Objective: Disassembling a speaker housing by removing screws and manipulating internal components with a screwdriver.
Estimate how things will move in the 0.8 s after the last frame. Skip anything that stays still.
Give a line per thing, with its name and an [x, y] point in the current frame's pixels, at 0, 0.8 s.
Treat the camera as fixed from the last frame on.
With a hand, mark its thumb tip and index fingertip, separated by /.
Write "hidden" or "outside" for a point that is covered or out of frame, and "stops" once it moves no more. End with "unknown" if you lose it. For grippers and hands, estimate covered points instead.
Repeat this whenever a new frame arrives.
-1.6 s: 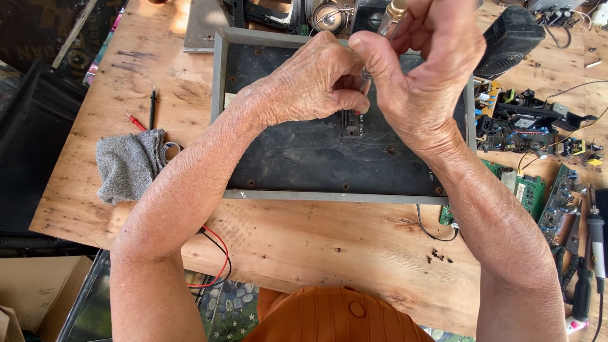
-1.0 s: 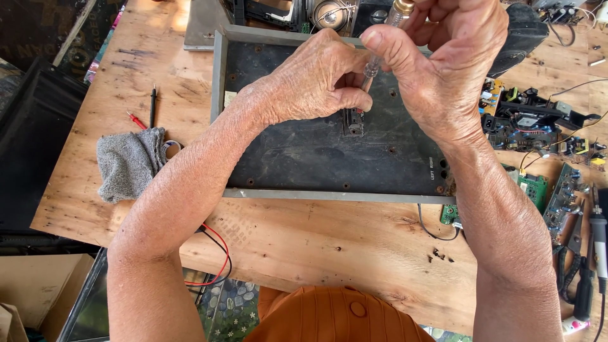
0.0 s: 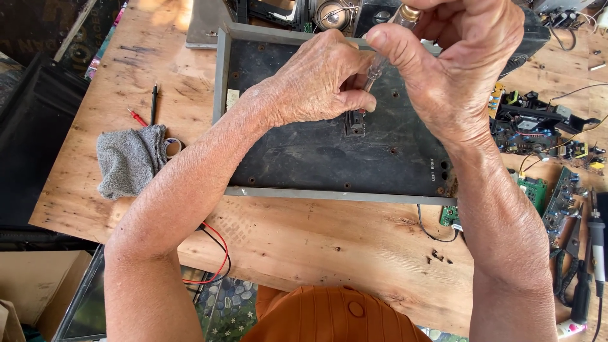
clear-handled tester screwdriver: [385, 52] [416, 35]
left hand: [367, 104]/[348, 95] [383, 120]/[355, 87]
right hand: [371, 30]/[415, 21] outside

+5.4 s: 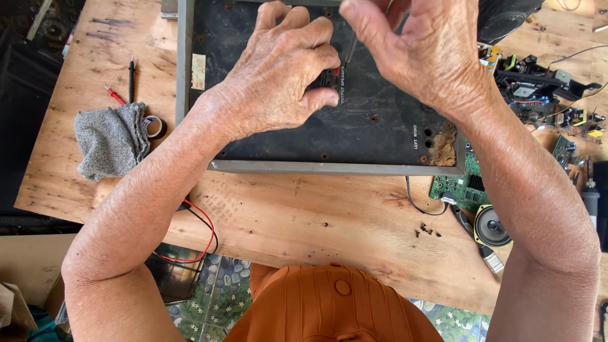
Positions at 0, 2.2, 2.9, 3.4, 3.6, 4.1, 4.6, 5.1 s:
clear-handled tester screwdriver: [366, 24] [447, 116] [418, 169] [417, 144] [425, 139] [439, 101] [408, 76] [413, 67]
grey speaker housing with black back panel: [321, 81] [317, 134] [309, 165] [313, 160] [314, 151] [318, 98] [317, 85] [317, 85]
left hand: [338, 101]/[329, 66] [333, 48]/[300, 48] [335, 88]/[293, 86] [333, 77]/[293, 78] [333, 67]/[297, 65] [329, 11]/[298, 20] [314, 44]/[355, 22] [332, 86]/[335, 90]
right hand: outside/[376, 5] [427, 116]/[521, 58] [407, 181]/[459, 132] [399, 149]/[468, 112] [408, 139]/[481, 103] [422, 95]/[491, 69] [384, 76]/[441, 38] [392, 66]/[449, 28]

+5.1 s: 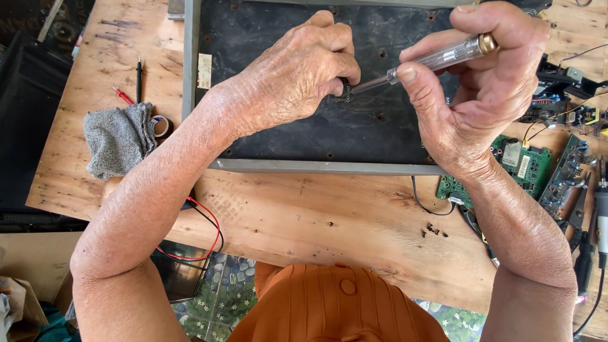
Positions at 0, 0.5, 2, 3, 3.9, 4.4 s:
clear-handled tester screwdriver: [427, 64] [434, 64] [594, 190] [501, 227] [453, 242] [468, 241]
left hand: [341, 84]/[345, 88] [347, 81]/[347, 90] [333, 71]/[349, 80] [332, 91]/[361, 75] [316, 89]/[362, 69] [318, 86]/[357, 70]
right hand: [405, 63]/[466, 23] [410, 60]/[474, 26] outside [488, 223]/[507, 205] [436, 228]/[435, 227] [434, 232]/[438, 227]

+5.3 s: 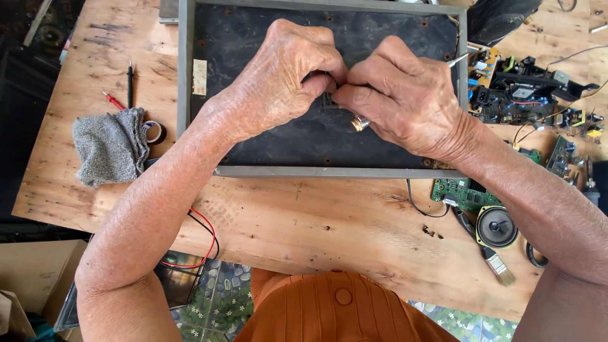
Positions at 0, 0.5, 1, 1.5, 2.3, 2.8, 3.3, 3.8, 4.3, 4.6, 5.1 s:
clear-handled tester screwdriver: [404, 93] [395, 94] [393, 93] [398, 95] [396, 98] [403, 102] [405, 105] [409, 106] [422, 63] [412, 51] [423, 26]
left hand: [325, 73]/[340, 88] [317, 74]/[336, 87] [315, 76]/[336, 87] [317, 75]/[332, 91] [318, 71]/[329, 91] [325, 74]/[334, 90] [324, 76]/[333, 88] [324, 78]/[336, 87] [316, 71]/[332, 90] [318, 84]/[355, 74] [380, 62]/[370, 64]
right hand: [348, 86]/[334, 93] [344, 88]/[326, 96] [342, 89]/[323, 94] [346, 86]/[329, 94] [344, 83]/[322, 92] [359, 92]/[331, 94] [358, 97]/[329, 94] [367, 89]/[331, 94] [418, 19]/[387, 65] outside/[391, 42] outside

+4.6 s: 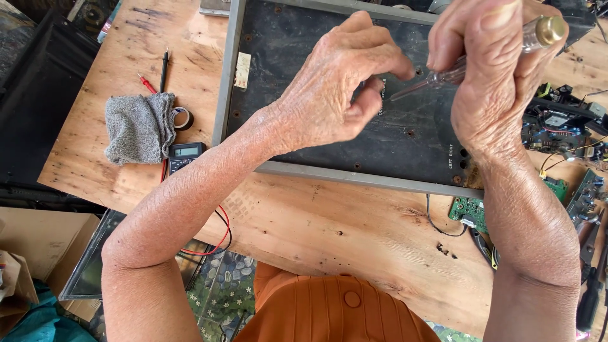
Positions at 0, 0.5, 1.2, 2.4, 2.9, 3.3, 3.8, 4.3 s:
clear-handled tester screwdriver: [470, 66] [491, 43] [458, 35] [447, 39] [449, 41] [447, 40] [451, 38] [441, 44]
left hand: [364, 89]/[403, 83] [437, 74]/[421, 74] [410, 85]/[398, 85] [393, 90]/[384, 88] [392, 91]/[382, 90] [392, 91]/[386, 88] [389, 90]/[386, 89] [390, 91]/[379, 90]
right hand: [494, 12]/[446, 56] [535, 15]/[501, 6] [486, 18]/outside [446, 27]/outside [447, 30]/outside [444, 30]/outside [459, 34]/outside [438, 39]/outside

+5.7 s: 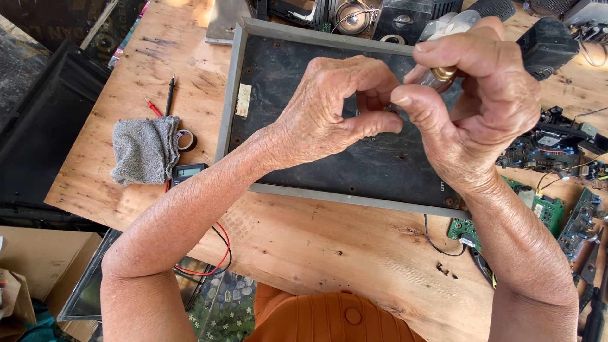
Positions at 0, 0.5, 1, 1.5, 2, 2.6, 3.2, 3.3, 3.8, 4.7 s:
clear-handled tester screwdriver: [423, 88] [423, 82] [413, 89] [406, 93] [412, 92] [410, 91] [412, 92] [418, 90] [416, 87] [411, 101]
left hand: [406, 123]/[391, 108] [408, 118]/[391, 101] [408, 126]/[386, 96] [404, 121]/[386, 111] [404, 115]/[400, 95] [400, 117]/[384, 107] [404, 125]/[382, 106] [412, 131]/[384, 109] [412, 130]/[391, 102] [404, 133]/[385, 117]
right hand: [401, 91]/[427, 52] [406, 83]/[444, 47] [411, 88]/[419, 50] [428, 91]/[403, 51] [445, 86]/[410, 46] [438, 92]/[403, 47] [425, 85]/[415, 47] [398, 100]/[426, 57] [414, 77]/[429, 49] [411, 105]/[400, 77]

